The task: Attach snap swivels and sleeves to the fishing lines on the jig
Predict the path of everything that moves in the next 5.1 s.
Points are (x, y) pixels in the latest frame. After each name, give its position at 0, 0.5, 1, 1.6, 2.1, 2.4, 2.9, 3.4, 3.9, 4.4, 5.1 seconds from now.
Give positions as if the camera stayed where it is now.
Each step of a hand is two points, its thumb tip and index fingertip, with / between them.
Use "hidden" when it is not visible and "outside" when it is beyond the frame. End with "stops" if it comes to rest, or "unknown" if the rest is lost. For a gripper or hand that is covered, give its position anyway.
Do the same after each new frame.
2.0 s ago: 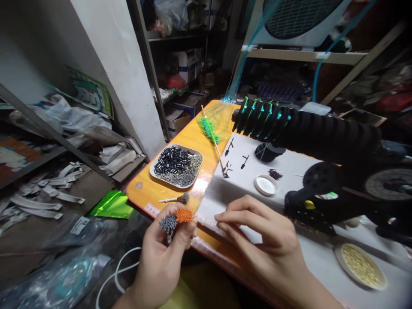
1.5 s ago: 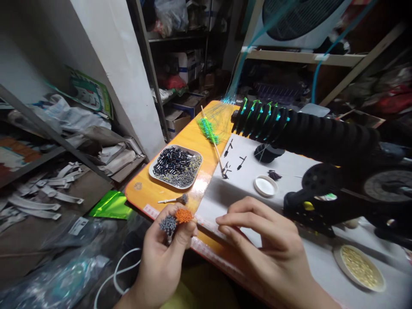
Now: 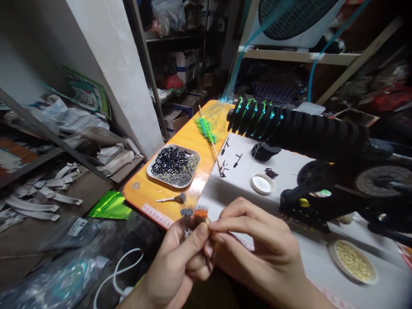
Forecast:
bunch of grey rubber stopper beads: (187, 214) (170, 209) (193, 231) (169, 232) (176, 232) (183, 231) (152, 189) (187, 196) (200, 210) (180, 223) (201, 223)
bunch of orange rubber stopper beads: (200, 214) (185, 204) (209, 225) (186, 222) (193, 223) (198, 221) (160, 187) (161, 204) stops
left hand: (210, 222)/(209, 238) (192, 207)/(190, 218) (215, 225)/(219, 235) (193, 224)/(193, 232) (197, 224)/(198, 235) (201, 223)/(204, 227) (158, 194)/(157, 190) (192, 202)/(199, 210) (209, 218)/(213, 223) (191, 222)/(198, 235) (212, 229)/(215, 233)
right hand: (218, 234)/(209, 231) (215, 271)/(201, 270) (226, 228)/(217, 223) (227, 226)/(216, 224) (224, 233)/(215, 227) (219, 233)/(210, 229) (238, 223)/(237, 228) (225, 217)/(220, 216) (226, 220)/(218, 219) (218, 230)/(211, 225) (224, 232)/(213, 227)

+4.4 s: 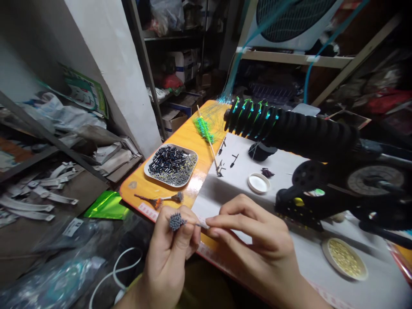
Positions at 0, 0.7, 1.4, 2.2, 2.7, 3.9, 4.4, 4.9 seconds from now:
bunch of grey rubber stopper beads: (176, 221) (197, 222) (130, 195) hidden hidden (199, 209) (199, 209) (193, 214)
left hand: (187, 220)/(194, 234) (208, 228)/(211, 232) (150, 194)/(155, 190) (170, 177)/(169, 179) (172, 174)/(170, 178) (216, 217)/(208, 226) (217, 217)/(208, 226) (214, 223)/(207, 227)
right hand: (214, 229)/(207, 224) (219, 230)/(209, 225) (225, 222)/(218, 224) (225, 221)/(222, 227) (222, 223)/(215, 227) (224, 229)/(228, 245) (224, 229)/(226, 245) (220, 228)/(211, 226)

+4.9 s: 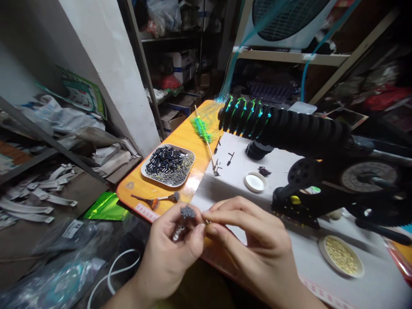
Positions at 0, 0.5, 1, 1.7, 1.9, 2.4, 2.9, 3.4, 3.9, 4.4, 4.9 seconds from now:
bunch of grey rubber stopper beads: (187, 213) (174, 225) (164, 208) (158, 201) (177, 201) (152, 224) (194, 203) (204, 209) (191, 207) (183, 210) (193, 210)
left hand: (208, 222)/(201, 225) (197, 228)/(204, 236) (192, 217)/(194, 207) (177, 207)/(175, 217) (185, 213)/(185, 221) (184, 222)/(190, 225) (197, 208)/(201, 214) (208, 213)/(212, 218) (198, 210)/(198, 221) (189, 212)/(189, 226) (195, 213)/(194, 226)
right hand: (213, 227)/(204, 224) (210, 229)/(202, 230) (209, 215)/(200, 218) (202, 232)/(188, 232) (211, 222)/(201, 223) (206, 230)/(192, 202) (219, 215)/(210, 218) (216, 213)/(209, 214) (219, 217)/(209, 214) (216, 220)/(205, 214) (215, 222)/(208, 221)

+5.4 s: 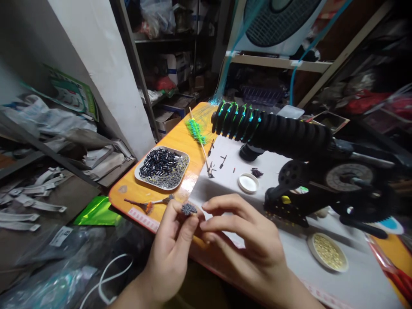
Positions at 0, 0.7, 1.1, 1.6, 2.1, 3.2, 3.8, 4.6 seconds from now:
bunch of grey rubber stopper beads: (189, 209) (124, 186) (135, 202) (184, 213) (182, 208) (164, 214) (173, 218) (176, 222)
bunch of orange rubber stopper beads: (148, 208) (147, 207) (146, 207) (198, 218) (193, 210) (177, 215) (186, 219) (190, 223)
thin fishing line with stoppers: hidden hidden hidden hidden (208, 222) (199, 225) (203, 225) hidden
left hand: (194, 214)/(199, 219) (142, 191)/(139, 199) (141, 207)/(140, 210) (207, 220)/(203, 220) (201, 216)/(201, 218) (183, 218)/(182, 222) (193, 220)/(193, 226) (195, 221)/(196, 231)
right hand: (208, 237)/(202, 234) (206, 232)/(202, 240) (203, 229)/(197, 236) (210, 219)/(206, 218) (214, 221)/(213, 225) (208, 224)/(201, 224) (208, 228)/(203, 221) (205, 229)/(204, 231)

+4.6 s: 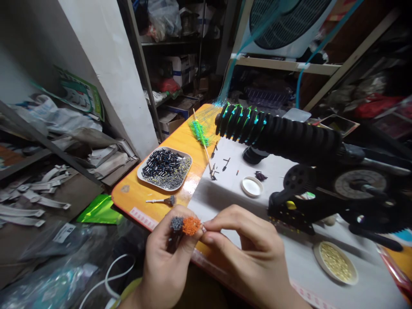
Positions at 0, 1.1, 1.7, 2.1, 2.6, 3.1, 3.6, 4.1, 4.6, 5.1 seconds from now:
bunch of grey rubber stopper beads: (177, 224) (187, 213) (190, 211) (195, 225) (195, 228) (192, 230) (181, 212) (200, 222) (182, 234) (187, 247)
bunch of orange rubber stopper beads: (191, 226) (150, 194) stops
thin fishing line with stoppers: hidden hidden (204, 220) hidden hidden hidden hidden hidden (197, 231) (197, 235)
left hand: (196, 224)/(197, 234) (187, 217)/(199, 226) (198, 218)/(200, 225) (196, 229)/(196, 240) (196, 233)/(196, 243) (187, 230)/(189, 243) (186, 218)/(187, 232) (203, 228)/(206, 235) (182, 233)/(186, 239) (187, 240)/(194, 238)
right hand: (206, 232)/(205, 234) (212, 221)/(204, 221) (214, 221)/(207, 221) (223, 217)/(218, 221) (220, 220)/(215, 227) (209, 241)/(203, 244) (221, 227)/(216, 231) (216, 228)/(207, 228) (208, 233)/(198, 231) (210, 234)/(199, 237)

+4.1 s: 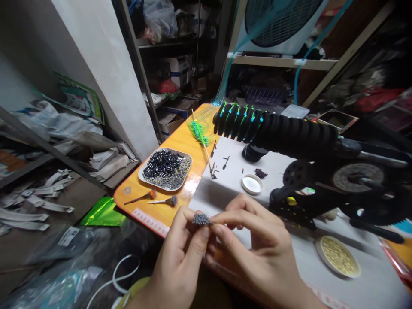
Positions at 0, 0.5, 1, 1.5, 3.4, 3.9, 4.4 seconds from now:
bunch of grey rubber stopper beads: (201, 220) (184, 232) (189, 245) (198, 242) hidden hidden hidden
thin fishing line with stoppers: hidden (199, 228) (199, 232) hidden (220, 199) (227, 201) (235, 202)
left hand: (205, 226)/(207, 232) (184, 231)/(188, 237) (189, 238)/(195, 235) (196, 240)/(202, 238) unknown
right hand: (217, 225)/(208, 226) (210, 230)/(199, 229) (211, 231)/(200, 235) (210, 237)/(203, 231) (198, 244)/(190, 258) unknown

